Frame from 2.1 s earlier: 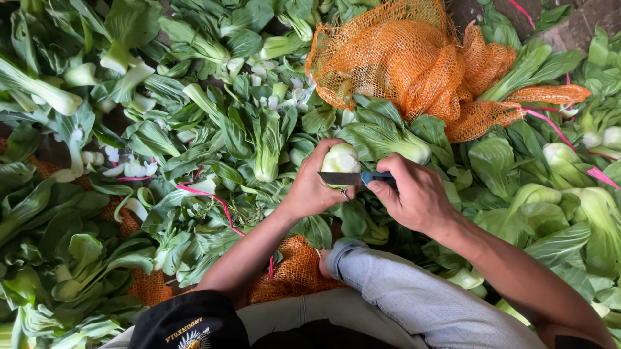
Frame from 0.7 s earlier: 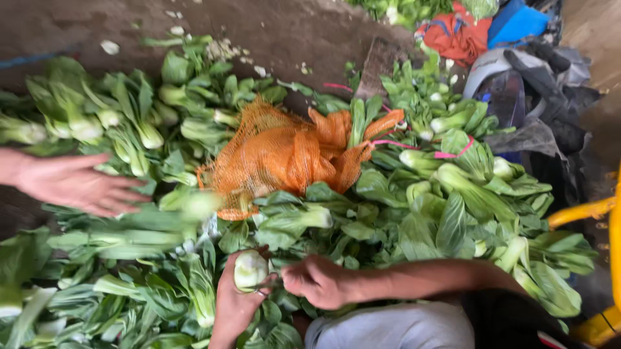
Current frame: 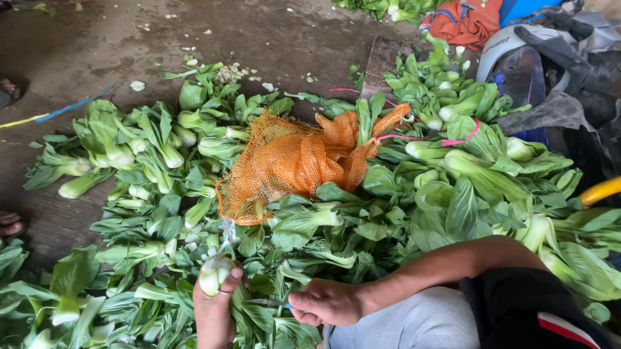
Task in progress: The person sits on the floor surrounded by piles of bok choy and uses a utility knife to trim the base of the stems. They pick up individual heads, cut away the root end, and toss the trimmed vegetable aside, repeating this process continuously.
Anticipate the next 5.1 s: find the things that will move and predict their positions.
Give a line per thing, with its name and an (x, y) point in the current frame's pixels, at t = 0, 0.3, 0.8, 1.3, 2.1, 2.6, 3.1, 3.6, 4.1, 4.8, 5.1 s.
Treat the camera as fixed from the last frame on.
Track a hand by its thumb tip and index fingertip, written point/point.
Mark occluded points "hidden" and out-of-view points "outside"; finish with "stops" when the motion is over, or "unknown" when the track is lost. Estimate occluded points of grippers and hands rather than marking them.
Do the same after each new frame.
blue-handled utility knife: (283, 304) (290, 294) (292, 299) (293, 279) (300, 246) (296, 252) (371, 189) (418, 153) (312, 230) (332, 189) (322, 216)
bok choy head: (219, 277) (229, 273) (231, 283) (232, 285) (284, 264) (286, 278) (336, 196) (386, 120) hidden hidden hidden
bok choy head: (227, 291) (227, 291) (227, 291) (227, 291) (227, 291) (227, 291) (227, 291) (227, 291) (227, 291) (220, 290) (223, 276)
left hand: (237, 272)/(230, 259) (248, 269)/(236, 254) (245, 279)/(238, 264) (240, 277)/(232, 262) (263, 257)/(282, 250) (251, 268)/(269, 255) (210, 280)/(208, 267) (204, 290)/(199, 280) (193, 282)/(192, 272) (236, 291)/(212, 298) (243, 299)/(215, 295)
right hand: (292, 300)/(320, 317) (297, 287)/(321, 311) (292, 322)/(322, 321) (291, 310)/(293, 301) (286, 278)/(289, 250) (286, 293)/(286, 253) (355, 170)/(356, 179) (412, 123)/(406, 134) (296, 235)/(299, 239) (330, 197)/(319, 195) (326, 223)/(321, 224)

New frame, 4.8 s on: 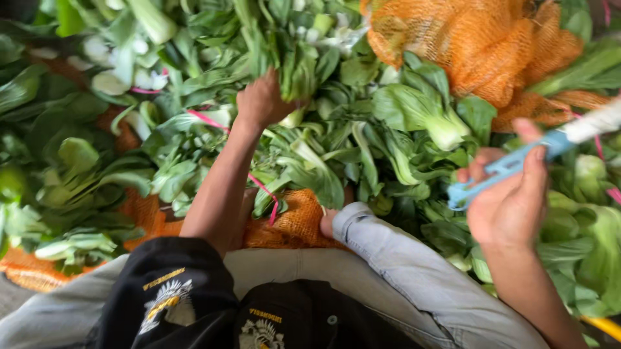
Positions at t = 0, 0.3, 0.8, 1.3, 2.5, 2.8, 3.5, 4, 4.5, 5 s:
blue-handled utility knife: (548, 147) (478, 146) (443, 145) (479, 149) (404, 134) (472, 113) (390, 127) outside (430, 124) (454, 130)
bok choy head: (289, 82) (300, 71) (381, 131) (353, 117) (369, 127) (369, 129) (376, 145) outside hidden hidden
left hand: (303, 100)/(276, 81) (298, 112)/(279, 81) (387, 157)/(390, 99) (362, 147)/(365, 107) (374, 160)/(385, 123) (368, 164)/(390, 113) (372, 161)/(381, 115) (326, 123)/(329, 77) (332, 167)/(343, 126) (309, 116)/(322, 91)
right hand: (534, 153)/(519, 131) (473, 159)/(463, 151) (408, 155)/(425, 118) (450, 138)/(456, 127) (416, 150)/(423, 127) (475, 100)/(449, 104) (371, 164)/(403, 127) outside (421, 137)/(429, 129) (391, 163)/(406, 139)

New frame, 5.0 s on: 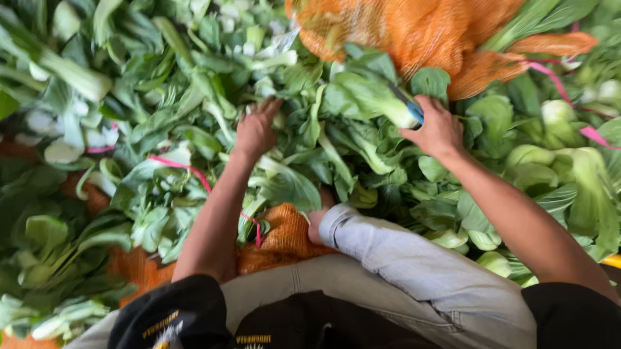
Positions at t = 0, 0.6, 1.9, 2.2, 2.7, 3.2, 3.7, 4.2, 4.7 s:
blue-handled utility knife: (410, 107) (435, 130) (583, 173) (490, 164) (489, 20) outside outside outside (293, 14)
leafy bok choy head: (374, 100) (425, 106) hidden hidden hidden hidden hidden hidden hidden
orange mesh sack: (417, 34) (417, 34) (417, 34) (417, 34) (417, 34) (417, 34) (417, 34) (417, 34) (411, 9)
left hand: (271, 127)/(277, 100) (274, 118)/(281, 96) (272, 99)/(263, 83) (320, 182)/(334, 166) (168, 99)/(178, 69) (217, 206)/(226, 180) (188, 196)/(195, 157) (132, 83)/(117, 66) (235, 131)/(218, 111)
right hand: (359, 154)/(369, 127) (311, 193)/(314, 178) (604, 128)/(592, 121) (523, 119)/(516, 112) outside outside outside outside (283, 19)/outside

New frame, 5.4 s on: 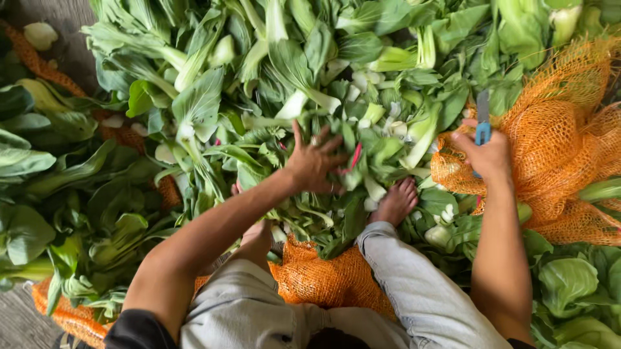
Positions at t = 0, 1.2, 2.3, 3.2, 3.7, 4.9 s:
blue-handled utility knife: (482, 131) outside (465, 171) (535, 22) (516, 36) (363, 161)
orange mesh sack: (539, 150) outside (570, 166) stops
pale green bok choy head: hidden (422, 120) (466, 115) hidden hidden hidden
thick bok choy head: hidden hidden hidden (515, 8) (516, 14) (327, 155)
left hand: (340, 195)/(346, 154) (311, 230)/(332, 202) (298, 219)/(307, 195) (320, 228)/(325, 198) (315, 226)/(322, 193) (344, 187)/(314, 127)
right hand: (453, 132)/(461, 121) (366, 195)/(378, 180) (484, 145)/(472, 134) (498, 25)/(527, 10) (503, 44)/(533, 28) (341, 182)/(361, 153)

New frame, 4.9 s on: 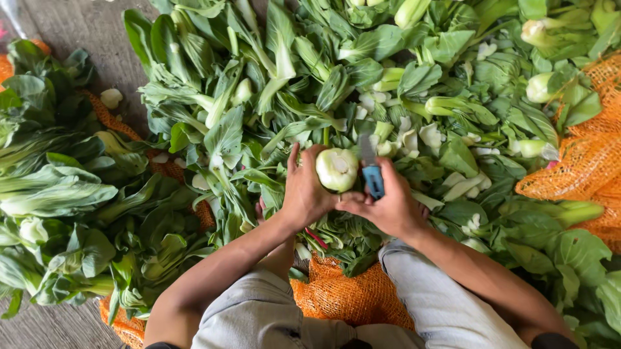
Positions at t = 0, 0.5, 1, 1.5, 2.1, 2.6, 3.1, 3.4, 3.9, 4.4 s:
blue-handled utility knife: (371, 173) (388, 193) (353, 185) (346, 187) (397, 171) (377, 161) outside (450, 29) outside (460, 130)
thick bok choy head: (337, 170) (341, 188) (324, 170) (322, 178) (341, 189) (337, 168) hidden hidden hidden hidden
small bok choy head: outside outside outside outside outside outside outside outside outside (377, 172)
small bok choy head: outside outside outside outside outside outside outside outside outside (442, 103)
left hand: (357, 199)/(323, 146) (350, 210)/(331, 156) (339, 190)/(314, 150) (334, 201)/(312, 160) (353, 211)/(342, 161) (333, 214)/(308, 150) (329, 203)/(321, 170) (339, 211)/(336, 183) (330, 205)/(328, 178) (354, 210)/(361, 169)
right hand: (351, 194)/(369, 166) (366, 198)/(364, 167) (358, 192)/(360, 161) (353, 193)/(355, 158) (382, 184)/(377, 154) (362, 170)/(360, 155) outside (426, 30)/(459, 12) outside (466, 105)/(429, 113)

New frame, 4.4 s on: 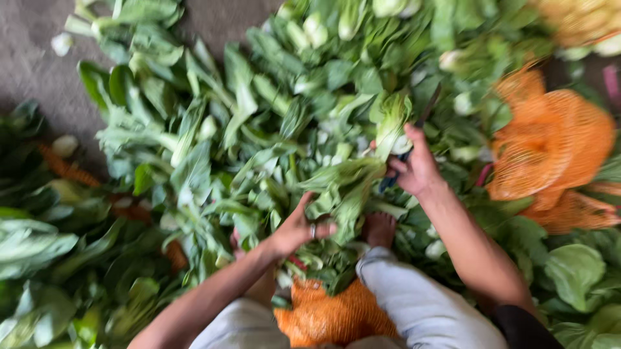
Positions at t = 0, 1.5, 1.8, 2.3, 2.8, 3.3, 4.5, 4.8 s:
blue-handled utility knife: (409, 145) (355, 205) (336, 211) (331, 201) (360, 182) (322, 211) (424, 149) (342, 200)
small bok choy head: (346, 189) (321, 221) (301, 209) (312, 203) (312, 208) (303, 203) (269, 197) (272, 208)
small bok choy head: (391, 124) (320, 176) stops
left hand: (331, 227)/(332, 189) (319, 235)/(318, 206) (317, 223)/(304, 192) (324, 232)/(309, 188) (318, 221)/(309, 193) (316, 219)/(309, 195) (287, 208)/(267, 185) (298, 214)/(277, 188)
right hand: (410, 124)/(382, 134) (362, 204)/(342, 211) (341, 217)/(347, 208) (316, 224)/(330, 205) (354, 184)/(363, 178) (333, 213)/(342, 202) (394, 161)/(396, 159) (328, 215)/(343, 189)

